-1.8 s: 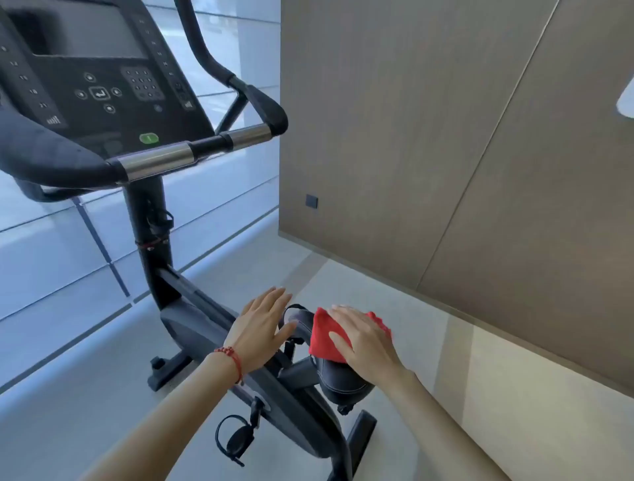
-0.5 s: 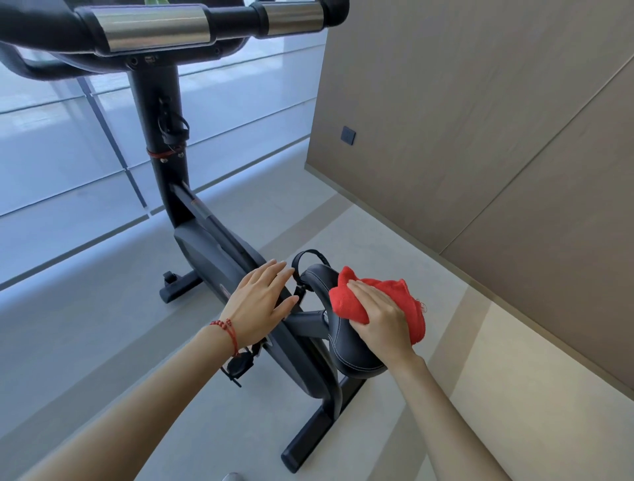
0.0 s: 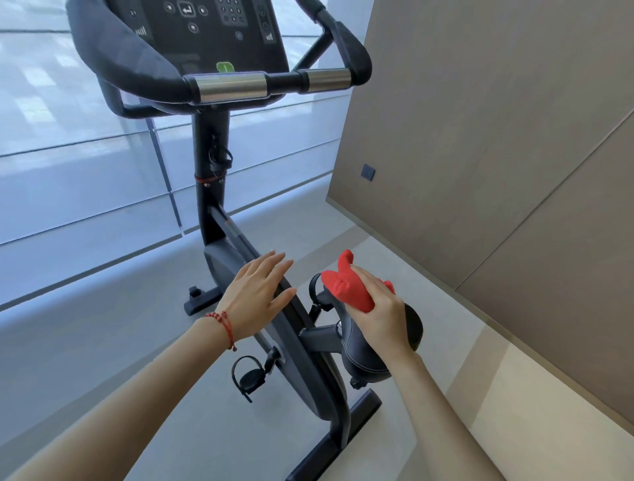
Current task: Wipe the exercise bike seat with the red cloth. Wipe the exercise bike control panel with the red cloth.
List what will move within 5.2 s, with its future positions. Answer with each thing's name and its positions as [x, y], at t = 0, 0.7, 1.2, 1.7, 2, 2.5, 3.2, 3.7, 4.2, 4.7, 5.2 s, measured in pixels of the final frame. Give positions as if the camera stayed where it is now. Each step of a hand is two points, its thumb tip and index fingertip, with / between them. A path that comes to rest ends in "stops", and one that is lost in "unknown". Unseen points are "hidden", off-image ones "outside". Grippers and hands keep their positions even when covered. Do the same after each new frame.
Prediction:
red cloth: [352, 284] [200, 178] outside outside outside outside outside outside outside outside outside
left hand: [296, 284]/[291, 253] [91, 174]/[98, 133] outside outside outside outside outside outside outside outside outside
right hand: [338, 299]/[352, 265] [191, 198]/[202, 148] [120, 13]/outside outside outside outside outside outside outside outside outside

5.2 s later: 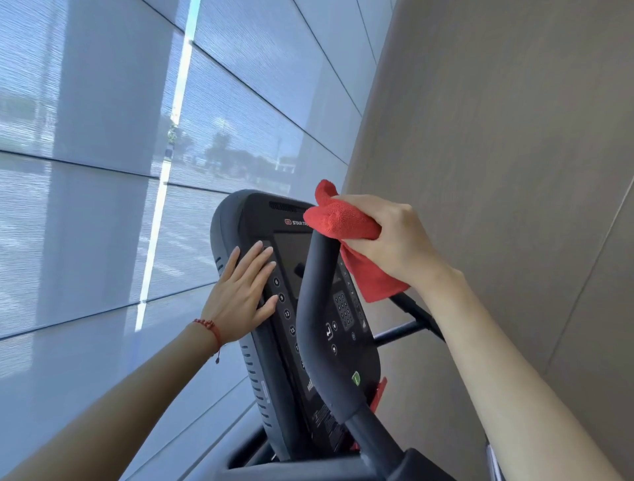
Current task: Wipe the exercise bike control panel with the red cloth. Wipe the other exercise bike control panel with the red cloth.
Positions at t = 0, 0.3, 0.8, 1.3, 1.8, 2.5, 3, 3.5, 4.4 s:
red cloth: [351, 236] [357, 228] [334, 302] [322, 352] [325, 363] [397, 464] outside hidden hidden
left hand: [276, 294]/[268, 265] [277, 292]/[268, 263] [275, 294]/[267, 266] [275, 295]/[267, 266] [275, 294]/[267, 265] [291, 401]/[286, 349] outside outside unknown
right hand: [340, 234]/[332, 197] [347, 227]/[336, 190] [337, 306]/[323, 269] [317, 383]/[300, 338] [317, 393]/[303, 343] outside/[388, 428] outside unknown

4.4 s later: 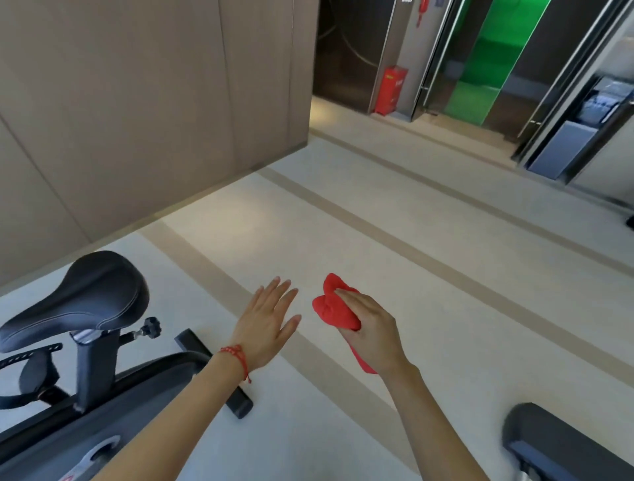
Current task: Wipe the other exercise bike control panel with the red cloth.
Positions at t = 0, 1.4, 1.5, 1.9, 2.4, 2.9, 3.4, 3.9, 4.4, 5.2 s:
red cloth: [340, 311] [234, 121] [221, 115] [157, 112] [52, 106] outside outside outside outside hidden
left hand: [300, 312]/[294, 284] [217, 124]/[205, 128] [204, 117]/[191, 125] [143, 107]/[125, 119] [37, 101]/[13, 116] outside outside outside outside unknown
right hand: [335, 317]/[336, 290] [235, 127]/[229, 112] [223, 122]/[215, 107] [160, 117]/[148, 105] [60, 112]/[39, 98] outside outside outside outside unknown

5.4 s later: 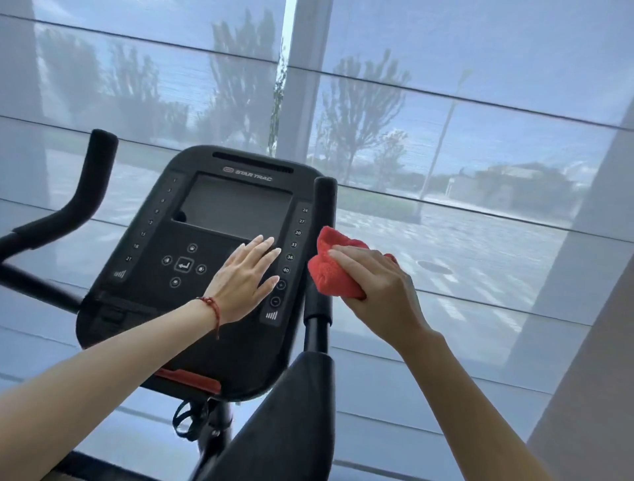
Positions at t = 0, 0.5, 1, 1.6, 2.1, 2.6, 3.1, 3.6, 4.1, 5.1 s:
red cloth: [339, 267] [322, 287] [321, 286] [334, 213] [324, 256] [318, 249] [336, 173] [332, 180] [317, 238] [330, 285]
left hand: [278, 274]/[276, 248] [266, 287]/[270, 260] [267, 279]/[272, 261] [264, 264]/[266, 248] [262, 261]/[263, 250] [261, 261]/[264, 249] [261, 259]/[263, 248] [260, 259]/[263, 249] [260, 270]/[263, 252] [266, 274]/[267, 249]
right hand: [341, 280]/[335, 249] [312, 302]/[308, 268] [313, 298]/[307, 266] [332, 221]/[326, 190] [317, 257]/[311, 228] [310, 251]/[303, 223] [323, 174]/[316, 145] [317, 179]/[306, 153] [308, 244]/[297, 216] [319, 285]/[308, 257]

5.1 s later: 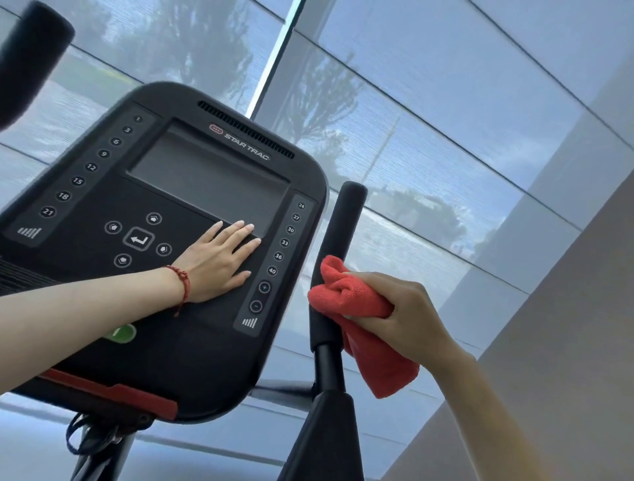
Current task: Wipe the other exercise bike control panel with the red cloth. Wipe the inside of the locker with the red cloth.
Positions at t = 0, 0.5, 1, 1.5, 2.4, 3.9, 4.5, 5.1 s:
red cloth: [359, 314] [413, 377] outside outside outside hidden hidden hidden
left hand: [249, 272]/[252, 242] [312, 320]/[310, 278] [453, 423]/[412, 351] outside outside unknown
right hand: [342, 310]/[337, 276] [394, 372]/[401, 331] [495, 477]/[506, 438] outside outside unknown

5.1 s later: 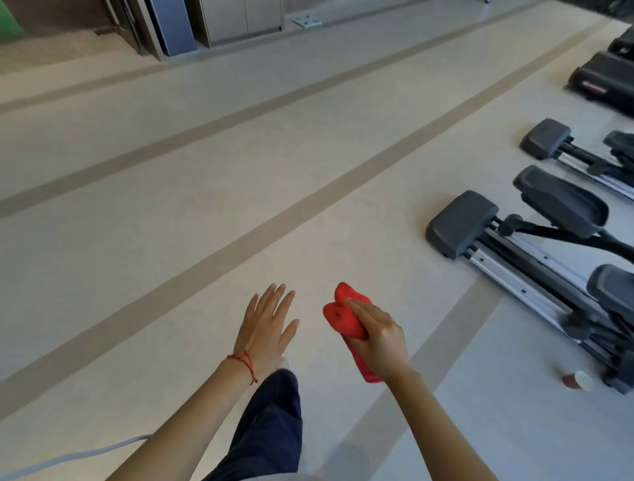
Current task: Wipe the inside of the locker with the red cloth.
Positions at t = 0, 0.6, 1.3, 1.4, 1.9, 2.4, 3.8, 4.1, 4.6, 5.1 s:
red cloth: [350, 323] [352, 157] [369, 66] [366, 57] [362, 20] outside outside outside outside outside
left hand: [294, 315]/[290, 288] [315, 162]/[311, 151] [341, 75]/[338, 67] [340, 65]/[337, 58] [341, 24]/[337, 24] outside outside outside outside outside
right hand: [350, 334]/[347, 305] [351, 163]/[352, 143] [367, 67]/[367, 58] [363, 60]/[364, 49] [360, 22]/[361, 15] outside outside outside outside outside

